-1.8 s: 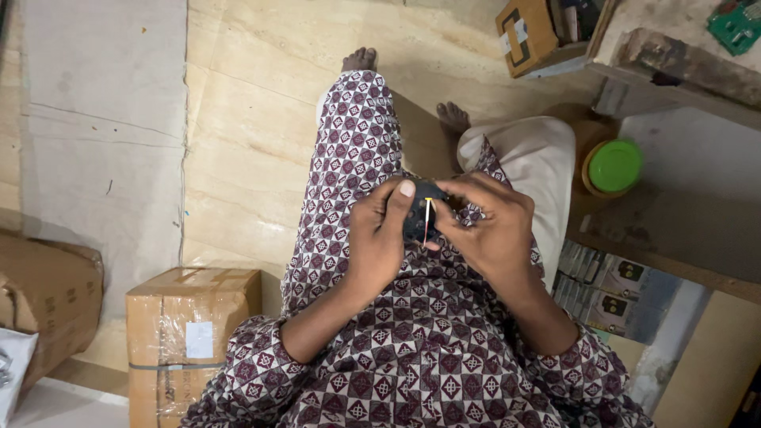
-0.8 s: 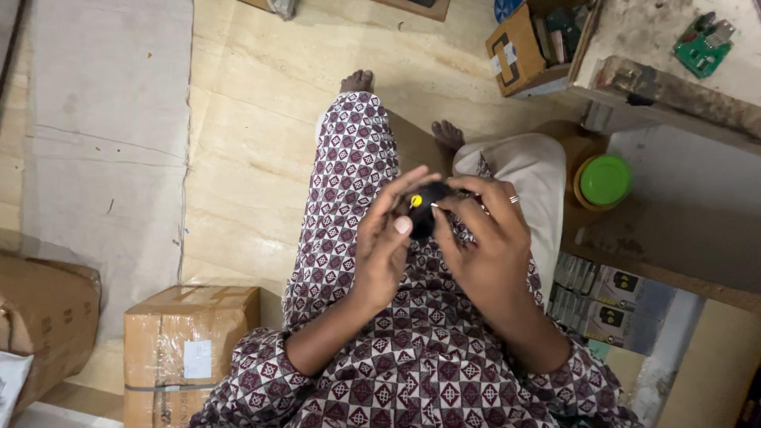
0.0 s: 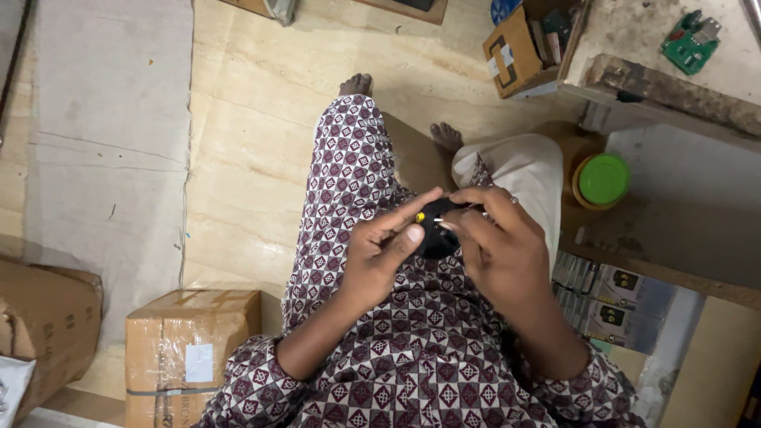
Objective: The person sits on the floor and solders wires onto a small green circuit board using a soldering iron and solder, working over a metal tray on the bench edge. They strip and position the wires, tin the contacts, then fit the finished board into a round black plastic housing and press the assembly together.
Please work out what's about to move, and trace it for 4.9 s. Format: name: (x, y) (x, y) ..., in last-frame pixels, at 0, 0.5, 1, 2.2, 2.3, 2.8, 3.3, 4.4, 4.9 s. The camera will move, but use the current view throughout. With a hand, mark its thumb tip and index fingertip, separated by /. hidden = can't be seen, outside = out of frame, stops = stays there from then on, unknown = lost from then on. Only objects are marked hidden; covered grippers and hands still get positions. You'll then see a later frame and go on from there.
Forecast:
round black plastic housing with wires: (436, 228) (439, 229) (439, 231) (480, 230) (488, 225) (529, 196) (542, 210) (531, 235) (521, 241)
left hand: (422, 230)/(432, 193) (421, 229)/(433, 194) (424, 236)/(434, 197) (478, 231)/(500, 194) (488, 226)/(511, 191) (516, 217)/(531, 195) (535, 192)/(552, 174) (540, 193)/(538, 191) (528, 196)/(529, 199)
right hand: (458, 224)/(451, 216) (457, 226)/(455, 216) (445, 222)/(449, 217) (497, 229)/(497, 216) (506, 223)/(513, 208) (528, 206)/(554, 178) (545, 198)/(588, 157) (556, 197)/(564, 189) (555, 208)/(565, 193)

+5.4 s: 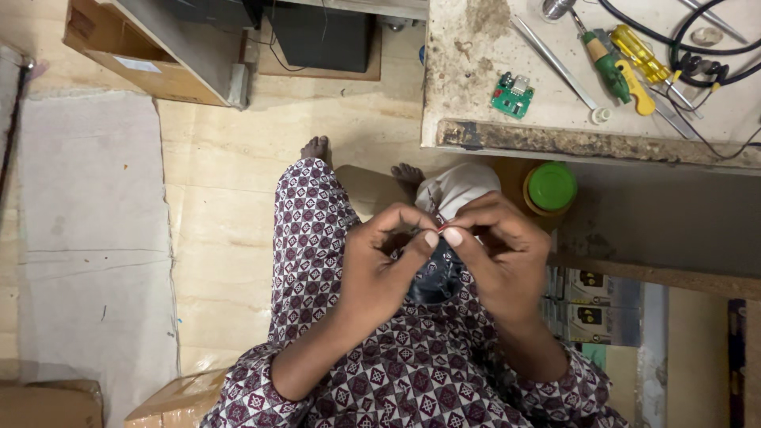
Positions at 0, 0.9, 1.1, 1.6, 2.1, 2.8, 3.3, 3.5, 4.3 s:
round black plastic housing with wires: (435, 271) (394, 247) (391, 250) (390, 240) (379, 165) hidden hidden hidden hidden
small green circuit board: (511, 96) (511, 96) (516, 94) (475, 117) (449, 106) (451, 115) stops
left hand: (435, 236)/(435, 236) (406, 225)/(407, 221) (405, 229)/(403, 226) (407, 220)/(403, 212) (406, 148)/(400, 137) (449, 160)/(436, 151) (448, 156)/(441, 139) (445, 156)/(440, 139) (434, 160)/(438, 140)
right hand: (450, 231)/(455, 224) (523, 114)/(540, 90) (507, 113)/(526, 79) (486, 98)/(495, 77) (465, 99)/(469, 74) (491, 133)/(489, 105) (490, 137)/(481, 110) (484, 138)/(476, 110) (475, 132)/(474, 105)

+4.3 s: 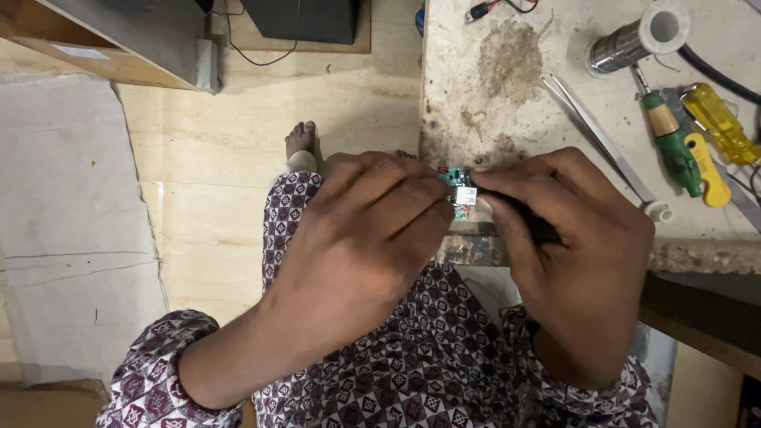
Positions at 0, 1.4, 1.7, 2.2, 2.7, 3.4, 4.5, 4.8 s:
blue and yellow soldering iron: hidden hidden hidden hidden hidden (616, 318) (601, 300) (599, 300)
left hand: (432, 231)/(438, 208) (441, 195)/(442, 187) (441, 206)/(438, 201) (436, 213)/(439, 207) (419, 229)/(434, 213) (427, 234)/(438, 222) (436, 232)/(441, 227) (431, 234)/(440, 229)
right hand: (485, 196)/(486, 168) outside outside outside/(745, 141) (666, 318)/(651, 306) (601, 331)/(607, 323) (620, 318)/(621, 279) (616, 301)/(605, 277)

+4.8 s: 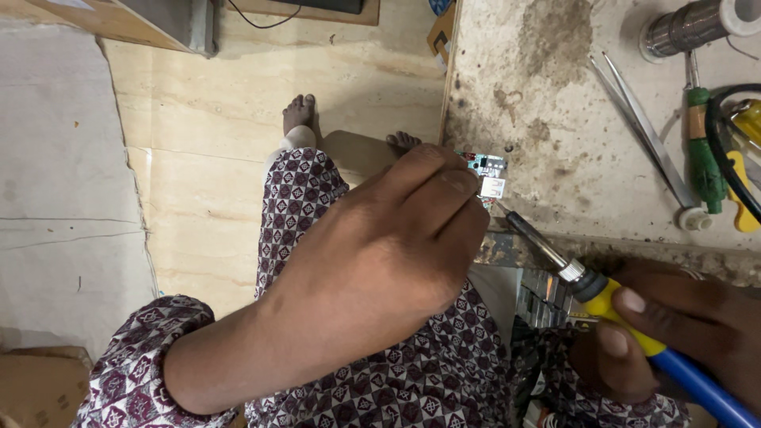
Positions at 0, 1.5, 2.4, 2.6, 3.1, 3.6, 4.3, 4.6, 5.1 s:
blue and yellow soldering iron: (605, 300) (598, 295) (623, 308) (651, 313) (642, 301) (635, 289) (629, 232) (578, 186) (571, 190)
left hand: (446, 226)/(457, 221) (444, 240)/(450, 230) (441, 228)/(451, 226) (437, 227)/(446, 226) (429, 238)/(450, 220) (433, 226)/(454, 211) (429, 241)/(440, 227) (431, 240)/(452, 215) (433, 227)/(456, 207)
right hand: (623, 302)/(613, 276) (617, 306)/(606, 308) (624, 332)/(643, 353) (664, 314)/(658, 359) (676, 297)/(601, 302) (662, 275)/(636, 253) (544, 244)/(586, 232) (506, 221)/(548, 210) (502, 221)/(533, 206)

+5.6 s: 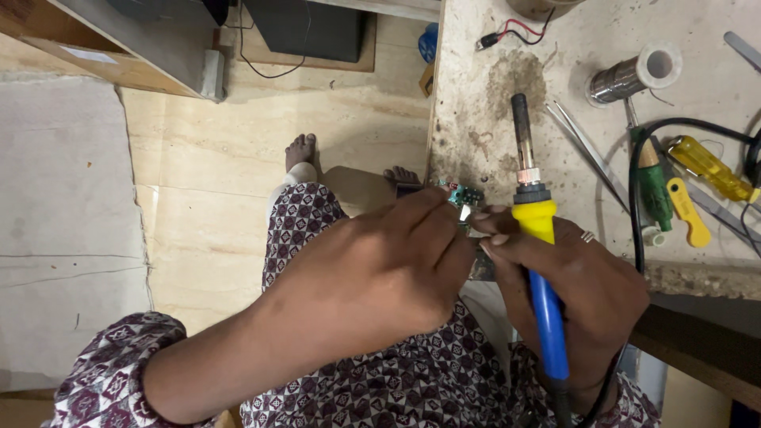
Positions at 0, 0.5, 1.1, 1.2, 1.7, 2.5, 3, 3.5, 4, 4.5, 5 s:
blue and yellow soldering iron: (535, 219) (531, 220) (529, 220) (529, 220) (605, 264) (604, 319) (568, 308) (562, 301) stops
left hand: (429, 251)/(434, 239) (425, 260)/(429, 250) (432, 258)/(438, 244) (435, 257)/(443, 237) (435, 250)/(439, 247) (418, 256)/(420, 257) (423, 261)/(424, 256) stops
right hand: (484, 246)/(501, 235) (486, 245)/(499, 235) (484, 246)/(502, 239) (482, 248)/(499, 241) (532, 315)/(553, 288) (614, 311)/(578, 334) (587, 305)/(577, 291) (581, 341)/(573, 303) (594, 292)/(585, 283) (590, 322)/(586, 295) (581, 321)/(587, 294)

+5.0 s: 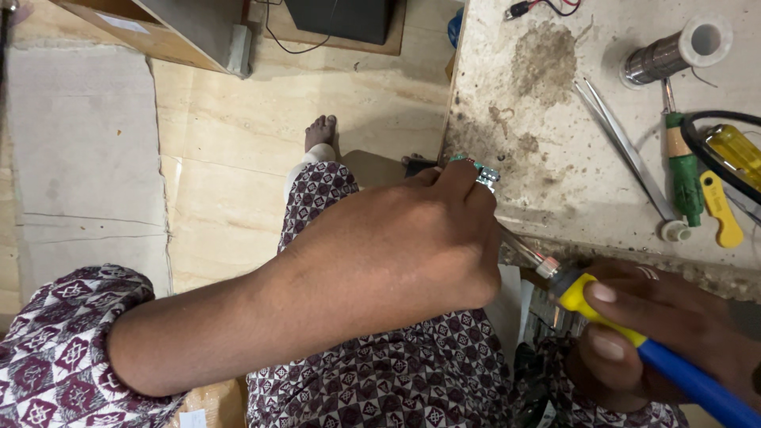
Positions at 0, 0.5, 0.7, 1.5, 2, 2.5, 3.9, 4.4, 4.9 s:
blue and yellow soldering iron: (580, 294) (579, 292) (577, 292) (576, 291) (576, 291) (576, 290) (629, 309) (627, 304) (633, 307)
left hand: (446, 240)/(437, 235) (448, 236)/(436, 232) (446, 243)/(434, 236) (444, 245)/(438, 238) (443, 244)/(437, 237) (435, 239)/(432, 232) (436, 223)/(443, 224) (423, 214)/(438, 214) (419, 219)/(432, 219)
right hand: (597, 320)/(607, 292) (593, 318)/(605, 287) (590, 314)/(599, 285) (595, 325)/(593, 288) (588, 324)/(591, 287) (590, 335)/(584, 290) (654, 305)/(618, 297) (652, 296)/(622, 291) (658, 297)/(618, 312)

